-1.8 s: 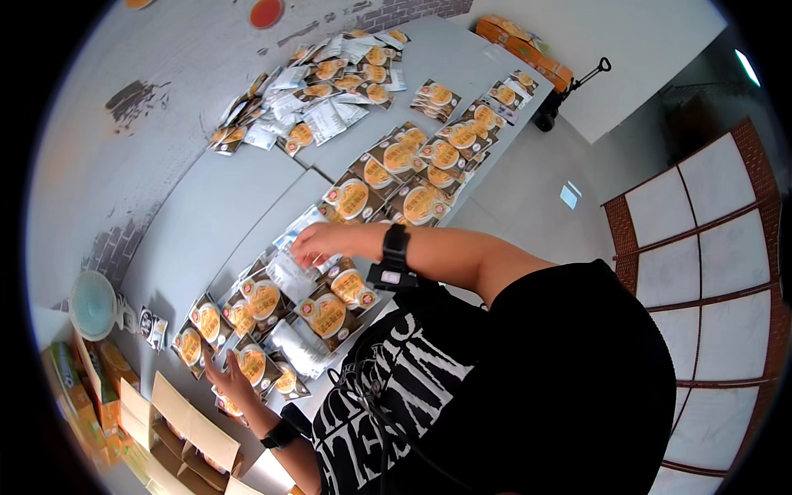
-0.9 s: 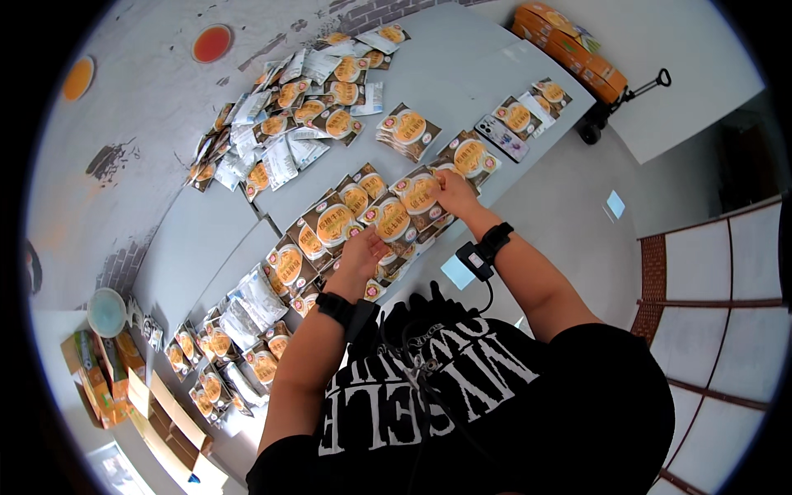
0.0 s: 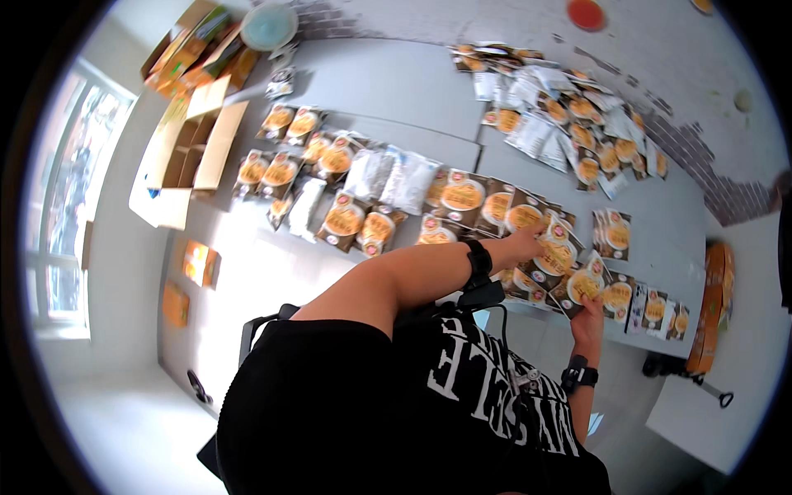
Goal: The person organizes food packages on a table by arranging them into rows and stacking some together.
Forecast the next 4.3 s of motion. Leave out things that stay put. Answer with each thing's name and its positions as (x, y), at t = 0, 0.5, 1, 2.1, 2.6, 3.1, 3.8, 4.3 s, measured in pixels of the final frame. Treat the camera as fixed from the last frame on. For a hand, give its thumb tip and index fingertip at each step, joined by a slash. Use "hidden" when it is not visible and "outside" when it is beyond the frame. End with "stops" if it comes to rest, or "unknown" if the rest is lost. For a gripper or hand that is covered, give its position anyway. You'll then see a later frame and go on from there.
brown and orange food packet: (556, 255) (389, 183) (300, 134) (311, 132) stops
brown and orange food packet: (583, 287) (458, 210) (341, 141) (339, 159) stops
brown and orange food packet: (528, 223) (528, 223) (528, 223) (528, 223) (528, 223) (521, 219) (536, 265) (527, 274)
brown and orange food packet: hidden hidden hidden (570, 285) (570, 285) (590, 287) (580, 286) (565, 280)
left hand: (544, 253)/(546, 237) (374, 182)/(381, 169) (287, 133)/(288, 122) (299, 134)/(306, 126) (458, 211)/(462, 209) (510, 212)/(494, 193) (521, 257)/(521, 246) (519, 269)/(513, 250)
right hand: (582, 295)/(586, 277) (450, 208)/(446, 198) (336, 136)/(339, 134) (442, 182)/(441, 184) (586, 281)/(586, 279) (591, 294)/(596, 296) (584, 289)/(577, 284) (573, 281)/(575, 277)

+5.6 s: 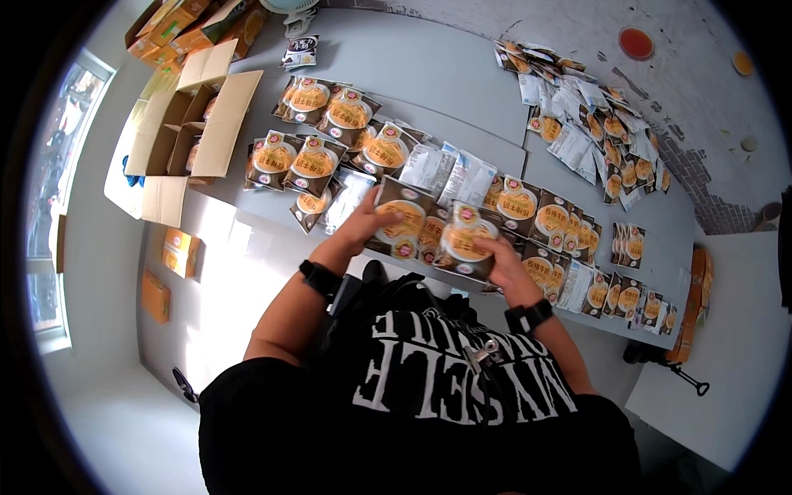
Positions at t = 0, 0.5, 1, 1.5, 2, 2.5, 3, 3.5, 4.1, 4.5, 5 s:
brown and orange food packet: (400, 220) (347, 195) (344, 198) hidden hidden hidden hidden hidden hidden (333, 197) (333, 197)
brown and orange food packet: (468, 240) (387, 214) stops
brown and orange food packet: hidden hidden hidden (617, 296) (617, 296) (617, 296) (614, 296) (601, 297) (604, 298) (619, 304) (556, 241)
brown and orange food packet: (631, 299) (631, 299) (631, 299) (631, 299) (632, 300) (620, 290) (625, 291) (634, 316) (619, 316) (618, 324) (587, 256)
left hand: (402, 217)/(391, 188) (345, 200)/(328, 168) (336, 204)/(346, 168) (405, 181)/(406, 157) (588, 260)/(582, 260) (603, 280)/(595, 278) (600, 280)/(597, 279) (578, 281)/(574, 279) (591, 288)/(587, 281) (604, 292)/(604, 286) (530, 231)/(535, 218)
right hand: (476, 239)/(473, 226) (391, 212)/(394, 207) (401, 216)/(415, 210) (533, 244)/(527, 240) (627, 298)/(628, 295) (617, 294)/(622, 292) (614, 292)/(624, 286) (628, 314)/(625, 303) (610, 316)/(607, 305) (610, 326)/(605, 312) (578, 260)/(566, 246)

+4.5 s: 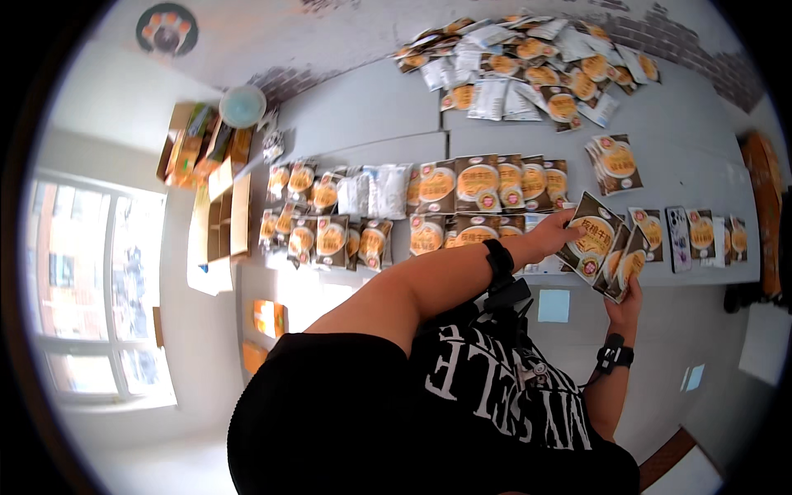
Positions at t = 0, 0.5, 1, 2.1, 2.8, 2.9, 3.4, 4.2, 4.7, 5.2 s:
brown and orange food packet: (592, 238) (380, 206) (254, 217) (283, 190) (271, 194) (271, 194) hidden hidden hidden hidden
brown and orange food packet: (630, 265) (466, 199) (291, 194) (294, 191) (298, 194) (298, 194) hidden hidden hidden hidden
brown and orange food packet: hidden (606, 233) (606, 233) (606, 233) (606, 233) (606, 233) (598, 229) (623, 222) (626, 221) (607, 234)
brown and orange food packet: (648, 233) (648, 233) (648, 233) (648, 233) (648, 233) (648, 233) (648, 233) (648, 233) (633, 229) (614, 239)
left hand: (581, 229)/(586, 223) (399, 206)/(415, 191) (272, 213)/(276, 203) (289, 182)/(282, 170) (374, 162)/(375, 147) (415, 163)/(419, 148) (537, 231)/(539, 220) (547, 245)/(557, 248) (525, 238)/(532, 250) (532, 251)/(559, 247)
right hand: (631, 271)/(622, 255) (497, 208)/(484, 199) (322, 189)/(324, 187) (327, 192)/(335, 183) (547, 210)/(543, 208) (579, 230)/(577, 226) (605, 236)/(618, 232) (623, 231)/(637, 224) (630, 228)/(639, 221) (610, 241)/(619, 235)

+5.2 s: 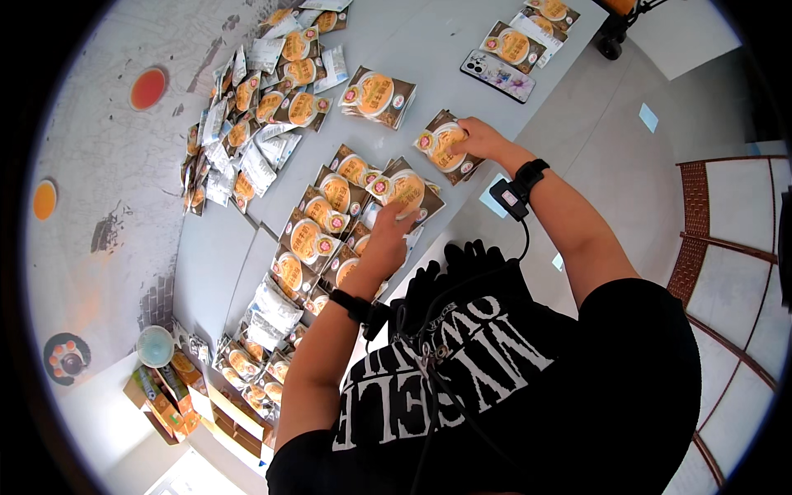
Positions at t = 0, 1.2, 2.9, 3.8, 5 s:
brown and orange food packet: (447, 146) (476, 168) (256, 394) (276, 393) (276, 393)
brown and orange food packet: (452, 148) (479, 169) (256, 397) hidden hidden
brown and orange food packet: (405, 192) (431, 173) (244, 420) (255, 399) (244, 405)
left hand: (400, 235)/(414, 210) (427, 172)/(415, 174) (247, 403)/(245, 395) (250, 390)/(237, 393) (381, 181)/(377, 170)
right hand: (452, 151)/(457, 136) (478, 169)/(480, 155) (255, 395)/(249, 366) (284, 328)/(281, 309) (508, 117)/(499, 120)

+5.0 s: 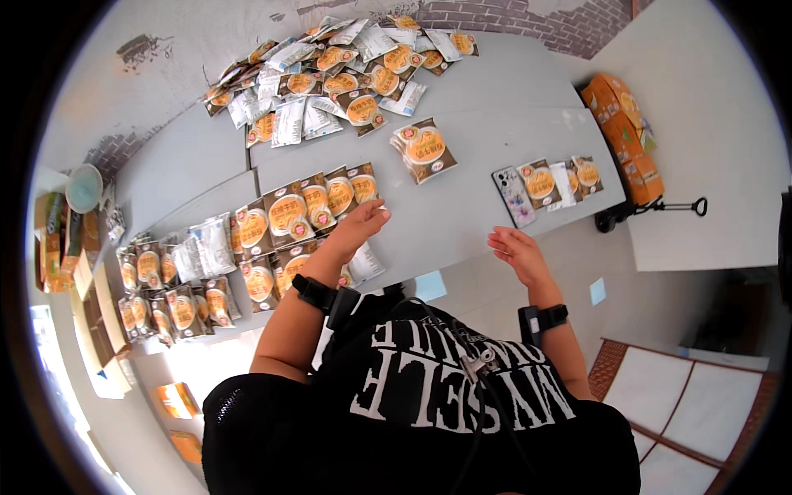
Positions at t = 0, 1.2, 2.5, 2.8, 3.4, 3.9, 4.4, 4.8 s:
brown and orange food packet: (424, 147) (422, 154) (140, 285) (116, 282) (127, 274) (116, 275) hidden hidden
brown and orange food packet: hidden (423, 159) (173, 265) (152, 263) (134, 270) stops
left hand: (386, 214)/(383, 202) (415, 158)/(401, 161) (156, 292)/(146, 278) (124, 285)/(120, 274) (134, 279)/(125, 270) (171, 255)/(175, 245) (385, 179)/(385, 178) (415, 163)/(401, 155)
right hand: (506, 232)/(497, 230) (435, 148)/(432, 145) (180, 258)/(182, 250) (156, 261)/(161, 254) (157, 261)/(161, 262) (308, 175)/(309, 178) (447, 139)/(444, 141) (425, 149)/(420, 143)

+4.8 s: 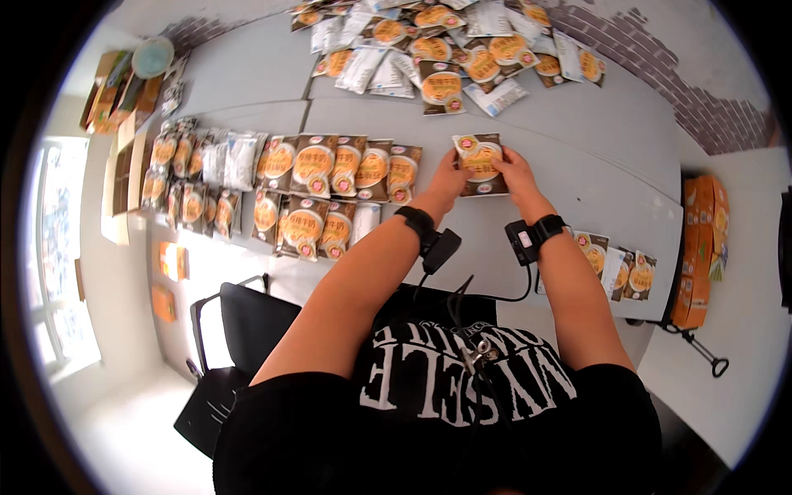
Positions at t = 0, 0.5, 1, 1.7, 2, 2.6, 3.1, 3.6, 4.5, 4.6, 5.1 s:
brown and orange food packet: (480, 163) (427, 212) (262, 220) (252, 217) (259, 216) (276, 223) (261, 226) hidden hidden hidden hidden
left hand: (473, 169)/(465, 151) (415, 212)/(416, 180) (258, 225)/(248, 202) (255, 227)/(242, 202) (263, 232)/(253, 204) (281, 228)/(264, 198) unknown
right hand: (492, 158)/(493, 148) (448, 212)/(449, 199) (275, 219)/(278, 212) (258, 220)/(270, 210) (268, 219)/(277, 209) (293, 229)/(297, 205) (292, 237)/(298, 217) (211, 424)/(146, 364) (498, 17)/(502, 14) (499, 18)/(504, 16) (503, 30)/(488, 15)

